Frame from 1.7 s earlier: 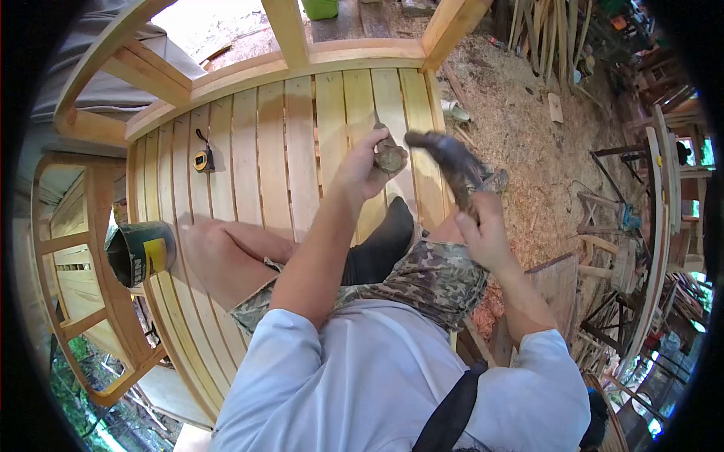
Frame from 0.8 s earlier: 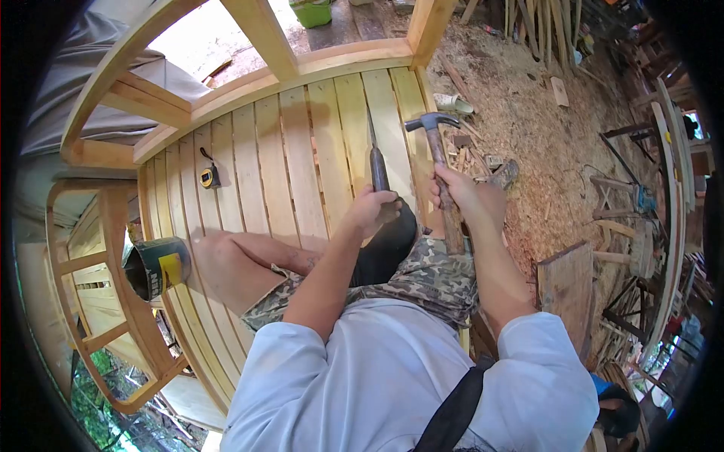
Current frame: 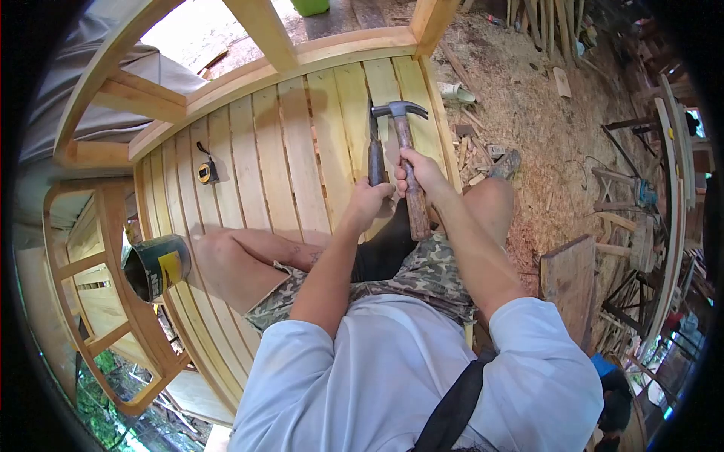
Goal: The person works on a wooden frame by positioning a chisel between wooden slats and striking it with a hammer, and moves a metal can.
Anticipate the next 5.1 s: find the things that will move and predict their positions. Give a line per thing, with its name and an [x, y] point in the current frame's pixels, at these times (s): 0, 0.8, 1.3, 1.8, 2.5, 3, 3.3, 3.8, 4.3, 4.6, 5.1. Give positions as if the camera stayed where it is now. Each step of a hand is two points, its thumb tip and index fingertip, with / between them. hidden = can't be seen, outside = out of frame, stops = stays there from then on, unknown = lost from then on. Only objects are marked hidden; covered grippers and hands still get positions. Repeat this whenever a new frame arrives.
claw hammer with wooden handle: [407, 156] [408, 158] [406, 159] [406, 158] [408, 158] [420, 111] [385, 97] [390, 79] [384, 98] [379, 98] [433, 148]
chisel with dark handle: [376, 160] [377, 161] [376, 161] [377, 160] [376, 158] [377, 161] [375, 159] [373, 160] [375, 161] [379, 159] [377, 178]
left hand: [391, 188]/[385, 190] [393, 188]/[384, 199] [390, 191]/[383, 202] [394, 190]/[383, 200] [389, 193]/[378, 205] [390, 190]/[384, 209] [391, 189]/[382, 209] [391, 191]/[382, 212] [392, 190]/[385, 211] [390, 192]/[382, 204] [403, 216]/[400, 220]
right hand: [407, 148]/[401, 160] [402, 168]/[400, 174] [402, 169]/[399, 174] [400, 169]/[398, 177] [398, 167]/[398, 175] [415, 144]/[416, 138] [395, 125]/[401, 138] [389, 120]/[391, 116] [395, 118]/[405, 120] [389, 117]/[400, 121] [428, 169]/[428, 181]

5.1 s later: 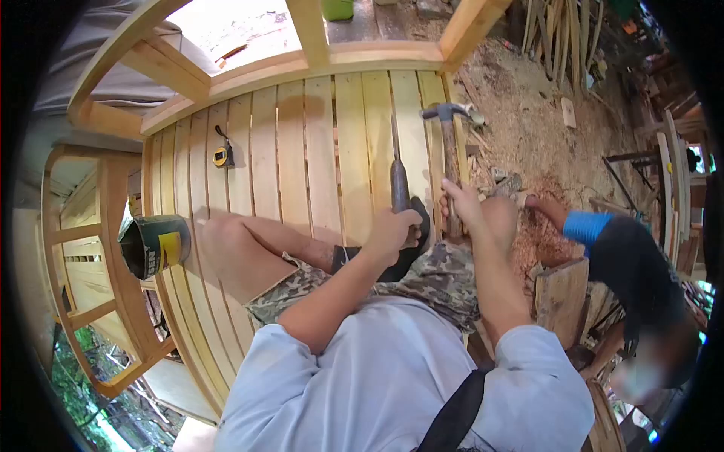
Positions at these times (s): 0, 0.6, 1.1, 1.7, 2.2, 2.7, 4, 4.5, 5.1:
claw hammer with wooden handle: [450, 160] [454, 167] [447, 220] [429, 217] [451, 182] [448, 192] [449, 196] [448, 198] [442, 200]
chisel with dark handle: [399, 181] [365, 176] [371, 151] [371, 156] [370, 172] stops
left hand: [420, 219]/[417, 223] [367, 184]/[377, 193] [372, 135]/[382, 146] [374, 144]/[379, 154] [387, 200]/[380, 199] [379, 203]/[371, 201] [375, 206]/[362, 211] stops
right hand: [444, 180]/[443, 191] [444, 191]/[442, 198] [447, 242]/[448, 231] [435, 233]/[445, 216] [437, 187]/[443, 192] [436, 195]/[440, 199] [439, 193]/[439, 196] [440, 194]/[440, 197] [436, 202]/[430, 201]

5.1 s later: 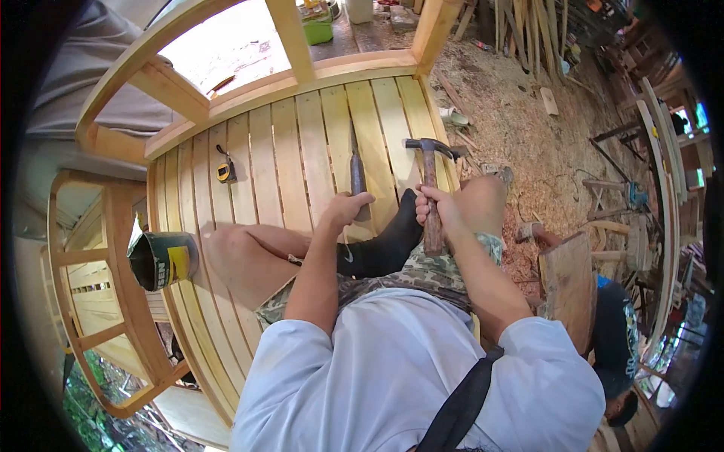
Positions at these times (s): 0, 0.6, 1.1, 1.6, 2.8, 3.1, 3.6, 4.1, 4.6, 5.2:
claw hammer with wooden handle: [430, 185] [383, 154] [401, 157] [370, 113] [378, 117] [435, 151] [424, 179] [351, 196] [323, 153] [422, 170]
chisel with dark handle: [358, 173] [357, 173] [357, 172] [356, 172] [357, 170] [355, 152] [347, 133] [361, 123] [363, 120] [371, 133]
left hand: [371, 198]/[360, 206] [372, 197]/[369, 199] [374, 197]/[367, 196] [373, 196]/[368, 196] [375, 198]/[370, 198] [369, 160]/[368, 164] [353, 141]/[352, 143] [373, 115]/[367, 114] [378, 119]/[371, 120] [378, 151]/[376, 154]
right hand: [424, 187]/[420, 188] [394, 180]/[399, 198] [401, 192]/[406, 197] [375, 141]/[380, 150] [384, 142]/[391, 154] [430, 186]/[431, 190] [423, 210]/[424, 205] [355, 221]/[352, 214] [322, 186]/[324, 175] [421, 199]/[419, 192]

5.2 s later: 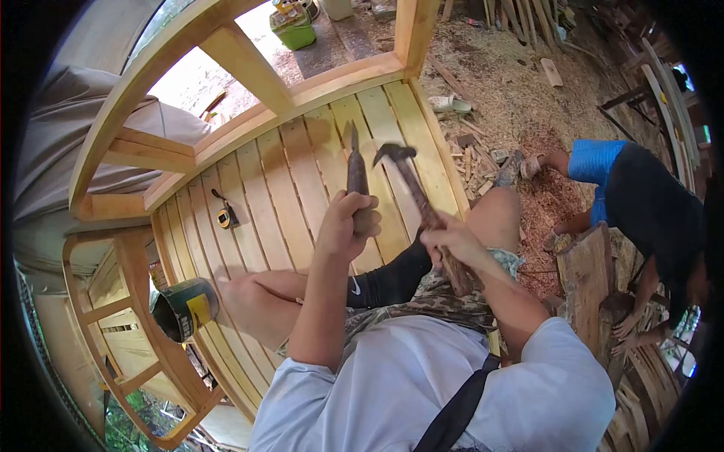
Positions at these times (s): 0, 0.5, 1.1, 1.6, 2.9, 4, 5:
claw hammer with wooden handle: [421, 203] [449, 154] [417, 165] [400, 120] [336, 185] [418, 144] [393, 120]
chisel with dark handle: [358, 179] [381, 165] [371, 159] [379, 173] [375, 146] [350, 174] [366, 171]
left hand: [367, 199]/[367, 200] [392, 180]/[393, 180] [378, 165]/[380, 167] [394, 193]/[395, 193] [383, 146]/[380, 149] [356, 190]/[362, 184] [378, 179]/[378, 182]
right hand: [422, 238]/[420, 227] [442, 163]/[446, 169] [412, 164]/[411, 171] [414, 156]/[414, 165] [374, 217]/[377, 212] [427, 171]/[417, 175] [404, 149]/[412, 153]

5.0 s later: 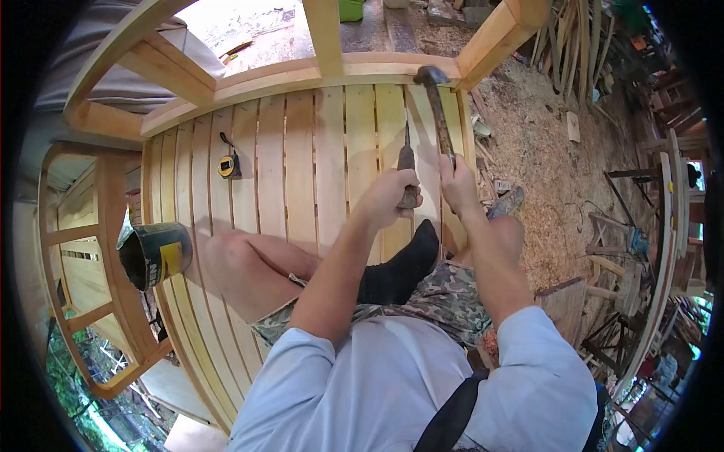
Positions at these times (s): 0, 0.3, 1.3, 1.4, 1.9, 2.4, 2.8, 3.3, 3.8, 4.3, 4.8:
claw hammer with wooden handle: [441, 124] [445, 133] [436, 155] [434, 150] [426, 126] [453, 108] [413, 130] [414, 128] [419, 127] [421, 126] [411, 150]
chisel with dark handle: [406, 165] [407, 168] [403, 184] [411, 190] [388, 184] [383, 179] [375, 170] [374, 168] [374, 166] [373, 172] [332, 192]
left hand: [416, 178]/[414, 180] [418, 181]/[417, 183] [406, 197]/[407, 196] [419, 204]/[419, 204] [394, 200]/[395, 196] [389, 193]/[389, 195] [381, 179]/[381, 182] [385, 186]/[379, 188] [385, 187]/[377, 189] [386, 194]/[377, 196] [339, 218]/[332, 219]
right hand: [443, 156]/[446, 162] [450, 154]/[454, 159] [434, 186]/[436, 198] [438, 186]/[435, 201] [434, 169]/[428, 184] [451, 171]/[443, 182] [423, 162]/[426, 174] [426, 164]/[428, 172] [424, 161]/[428, 176] [422, 166]/[425, 179] [413, 185]/[413, 202]

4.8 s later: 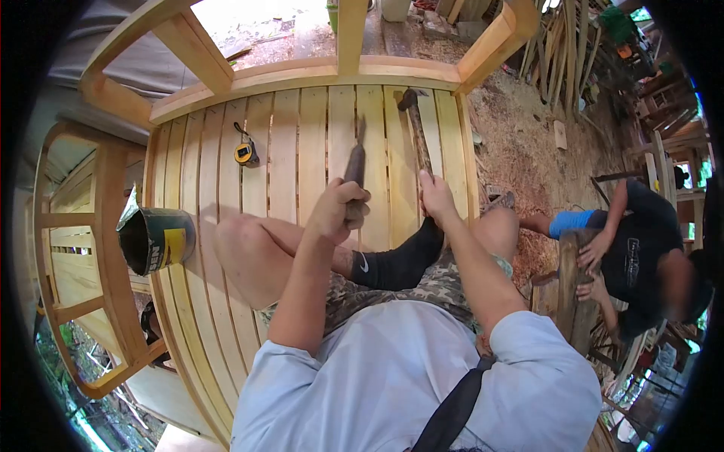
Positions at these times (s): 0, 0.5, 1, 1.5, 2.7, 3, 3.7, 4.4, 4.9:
claw hammer with wooden handle: [420, 141] [424, 99] [409, 106] [411, 108] [390, 140] [388, 154] [360, 124] [370, 118] [361, 132]
chisel with dark handle: [356, 167] [348, 165] [347, 172] [348, 174] [322, 163] [308, 162] [312, 162] [314, 166] [323, 173]
left hand: [363, 191]/[355, 193] [356, 187]/[347, 186] [358, 191]/[349, 190] [356, 192]/[352, 189] [328, 178]/[329, 183] [314, 180]/[312, 181] [319, 187]/[319, 184] [322, 190]/[317, 187] [331, 193]/[328, 190]
right hand: [422, 174]/[421, 190] [413, 155]/[405, 162] [402, 157]/[395, 166] [405, 154]/[402, 168] [395, 165]/[396, 183] [387, 184]/[386, 202] [370, 154]/[375, 166] [374, 164]/[374, 179] [368, 162]/[375, 180]

